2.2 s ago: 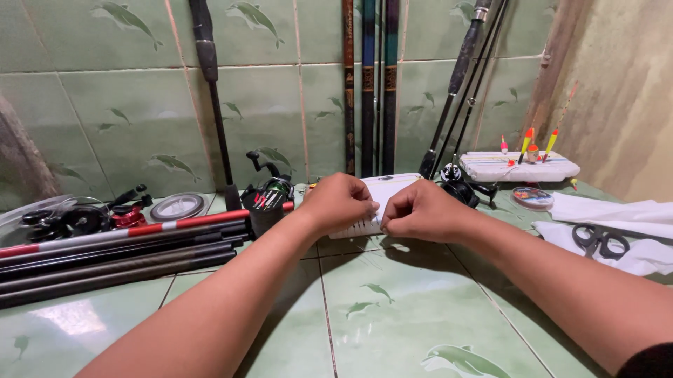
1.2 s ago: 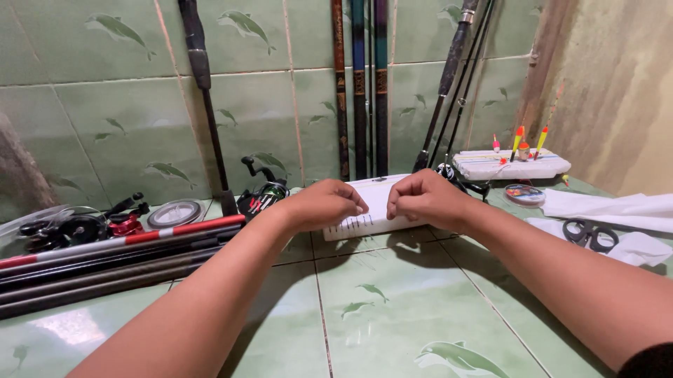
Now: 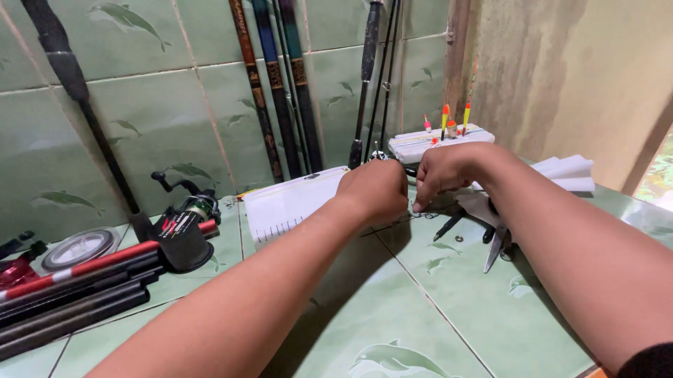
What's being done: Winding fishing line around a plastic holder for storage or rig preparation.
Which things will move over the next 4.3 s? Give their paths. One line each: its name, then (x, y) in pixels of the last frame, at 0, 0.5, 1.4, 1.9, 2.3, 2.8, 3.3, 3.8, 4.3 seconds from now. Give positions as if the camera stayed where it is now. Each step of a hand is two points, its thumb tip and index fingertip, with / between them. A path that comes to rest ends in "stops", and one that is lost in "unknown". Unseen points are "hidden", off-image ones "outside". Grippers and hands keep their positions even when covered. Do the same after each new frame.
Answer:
small fishing hook with line: hidden (399, 201) (309, 185) (283, 200) (291, 205) (289, 205) (300, 213) (303, 224) (302, 225)
left hand: (395, 198)/(396, 206) (383, 195)/(385, 203) (299, 183)/(303, 195) (270, 193)/(276, 204) (284, 194)/(285, 206) (280, 208)/(282, 202) (287, 212)/(288, 206) (293, 217)/(297, 213) (295, 217)/(299, 215)
right hand: (420, 209)/(432, 202) (423, 206)/(434, 199) (320, 197)/(317, 195) (310, 215)/(310, 214) (299, 209)/(294, 210) (304, 207)/(302, 211) (312, 211)/(317, 212) (317, 232)/(320, 231) (320, 236)/(316, 235)

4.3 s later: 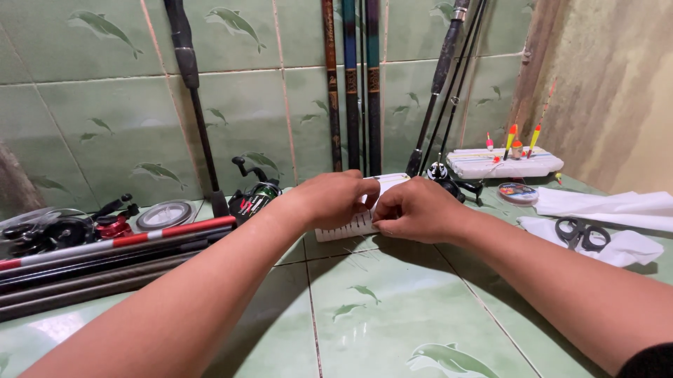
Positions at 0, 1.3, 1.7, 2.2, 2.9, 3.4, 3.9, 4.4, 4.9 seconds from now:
right hand: (385, 227)/(382, 225) (385, 233)/(382, 231) (386, 234)/(383, 233) (383, 234)/(384, 235) (384, 233)/(380, 235) (381, 230)/(386, 234) (378, 223)/(385, 227) (386, 228)/(385, 230) (413, 199)/(406, 202)

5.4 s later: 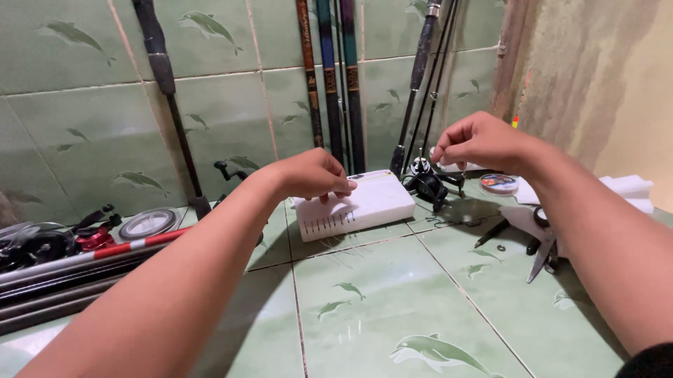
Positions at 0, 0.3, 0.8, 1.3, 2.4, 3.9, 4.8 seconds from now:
small fishing hook with line: hidden hidden hidden hidden (441, 162) (465, 148) (489, 135)
tangled bunch of fishing hooks: (454, 223) (454, 223) (454, 223) (454, 223) (437, 184) (458, 172) (475, 165)
left hand: (344, 190)/(345, 196) (399, 175)/(398, 176) (428, 207)/(432, 210) (433, 196)/(431, 200) (436, 158)/(440, 159) (458, 146)/(460, 147) (478, 137)/(481, 138)
right hand: (441, 162)/(436, 161) (483, 164)/(484, 164) (465, 212)/(467, 207) (470, 209)/(471, 205) (447, 183)/(436, 174) (488, 96)/(485, 104) (522, 94)/(521, 105)

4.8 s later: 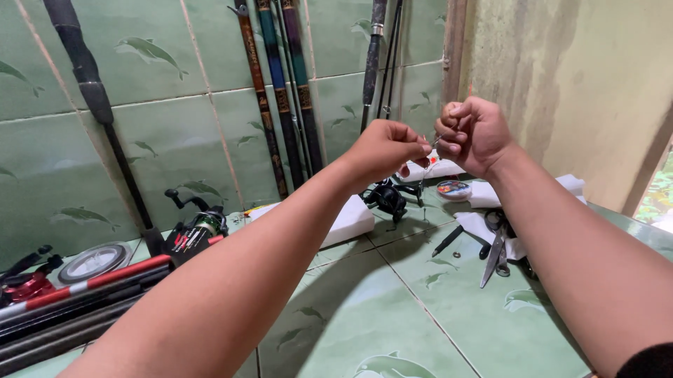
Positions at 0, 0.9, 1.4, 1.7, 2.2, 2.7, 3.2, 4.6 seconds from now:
small fishing hook with line: (432, 150) (418, 142) (407, 140) (404, 142) (405, 147) (419, 187) (375, 184) (309, 233)
tangled bunch of fishing hooks: (425, 178) (413, 181) (401, 179) (400, 181) (409, 187) (431, 224) hidden hidden
left hand: (422, 153)/(425, 153) (412, 131)/(414, 132) (401, 128)/(405, 131) (396, 132)/(402, 135) (398, 139)/(400, 142) (404, 188)/(408, 187) (363, 187)/(366, 187) (305, 228)/(303, 225)
right hand: (458, 110)/(458, 120) (427, 199)/(419, 196) (407, 211)/(403, 203) (410, 207)/(409, 201) (421, 192)/(429, 190) (438, 190)/(450, 188) (395, 192)/(405, 191) (327, 238)/(325, 235)

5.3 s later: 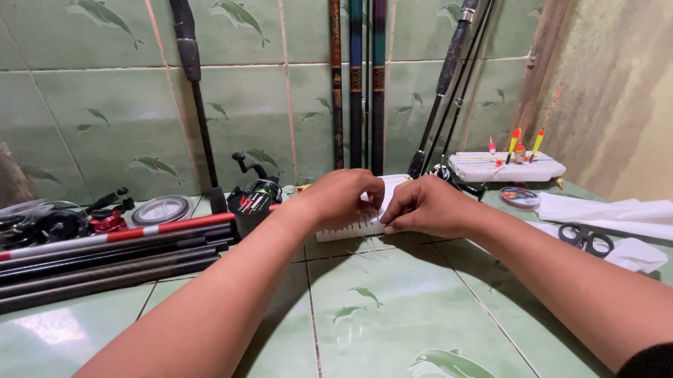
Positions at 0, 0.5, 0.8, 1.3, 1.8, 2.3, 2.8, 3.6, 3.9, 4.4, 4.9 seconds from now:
small fishing hook with line: (483, 238) (483, 238) (483, 238) (483, 238) (483, 238) (483, 238) (483, 238) (483, 238) (477, 226) (466, 205) (454, 182)
left hand: (371, 212)/(373, 210) (370, 210)/(373, 209) (369, 210)/(373, 213) (374, 209)/(370, 208) (373, 214)/(370, 210) (374, 213)/(371, 210) (368, 209)/(370, 207) (421, 186)/(422, 186) (448, 216)/(447, 218) (450, 221)/(446, 220) (445, 180)/(429, 184)
right hand: (391, 233)/(387, 226) (390, 233)/(385, 226) (390, 236)/(385, 230) (390, 236)/(385, 232) (389, 237)/(386, 232) (387, 232)/(384, 229) (386, 237)/(391, 238) (486, 199)/(485, 195) (488, 228)/(481, 222) (489, 229)/(482, 224) (470, 185)/(478, 185)

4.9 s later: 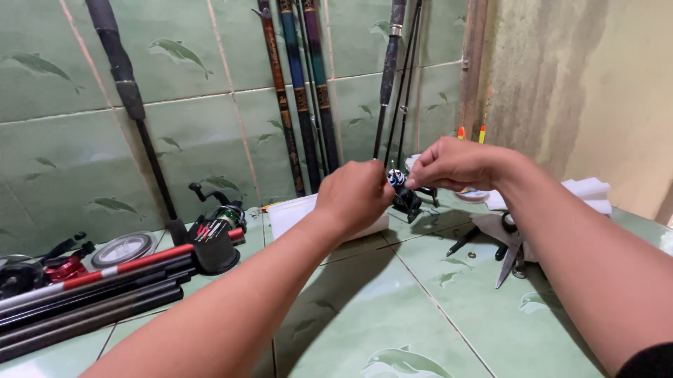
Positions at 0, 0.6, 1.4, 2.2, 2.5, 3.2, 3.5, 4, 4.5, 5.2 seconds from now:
small fishing hook with line: (397, 187) (328, 199) (313, 215) (309, 211) (323, 213) (314, 203) (329, 218) (331, 227) stops
left hand: (385, 187)/(374, 192) (316, 200)/(313, 200) (312, 214)/(305, 213) (306, 208)/(301, 206) (287, 201)/(286, 201) (308, 206)/(308, 204) (313, 218)/(316, 215) (327, 224)/(325, 222) stops
right hand: (414, 188)/(421, 187) (341, 204)/(343, 207) (326, 222)/(328, 226) (326, 218)/(324, 216) (334, 213)/(332, 212) (331, 206)/(319, 203) (346, 220)/(337, 218) (350, 230)/(342, 229) (347, 236)/(335, 236) (345, 239)/(335, 237)

